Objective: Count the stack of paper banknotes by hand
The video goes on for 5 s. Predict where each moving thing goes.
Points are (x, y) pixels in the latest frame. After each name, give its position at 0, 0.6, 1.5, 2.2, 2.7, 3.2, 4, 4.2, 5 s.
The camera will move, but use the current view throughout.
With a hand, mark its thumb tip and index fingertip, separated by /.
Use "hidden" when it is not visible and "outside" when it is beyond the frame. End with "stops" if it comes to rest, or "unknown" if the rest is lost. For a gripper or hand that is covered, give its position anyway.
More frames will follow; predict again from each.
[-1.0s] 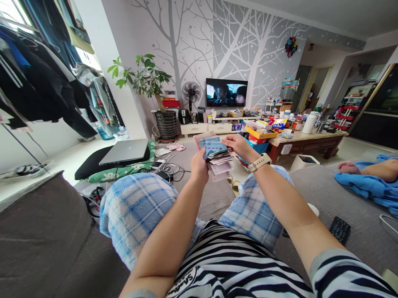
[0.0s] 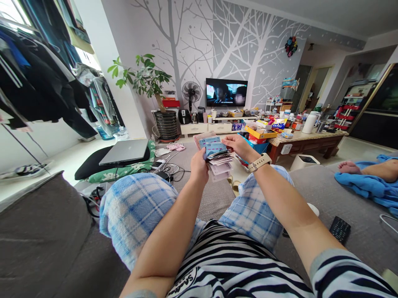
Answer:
left hand: (206, 148)/(208, 149) (207, 148)/(208, 148) (207, 147)/(208, 148) (207, 147)/(208, 148) (204, 147)/(206, 147) (207, 148)/(209, 148) (215, 153)/(213, 148) (213, 152)/(213, 149) (211, 151)/(211, 150)
right hand: (220, 141)/(228, 147) (219, 142)/(227, 148) (220, 141)/(227, 146) (261, 158)/(248, 173) unknown

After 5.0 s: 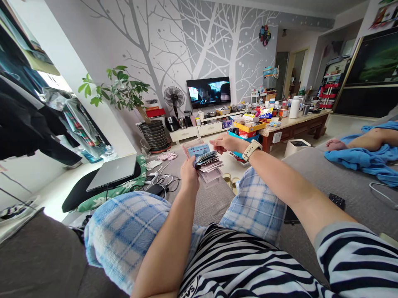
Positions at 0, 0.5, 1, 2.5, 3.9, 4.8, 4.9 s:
right hand: (208, 143)/(216, 152) (210, 150)/(217, 154) stops

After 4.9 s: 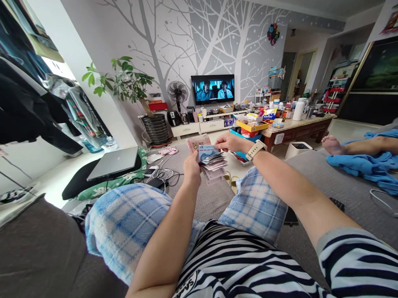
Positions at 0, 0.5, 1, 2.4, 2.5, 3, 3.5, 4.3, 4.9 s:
left hand: (197, 150)/(200, 153) (198, 150)/(200, 153) (203, 151)/(203, 149) (198, 151)/(201, 153) (198, 151)/(201, 154) (198, 152)/(201, 154) (200, 153)/(202, 155) (206, 153)/(206, 152) (199, 151)/(201, 155)

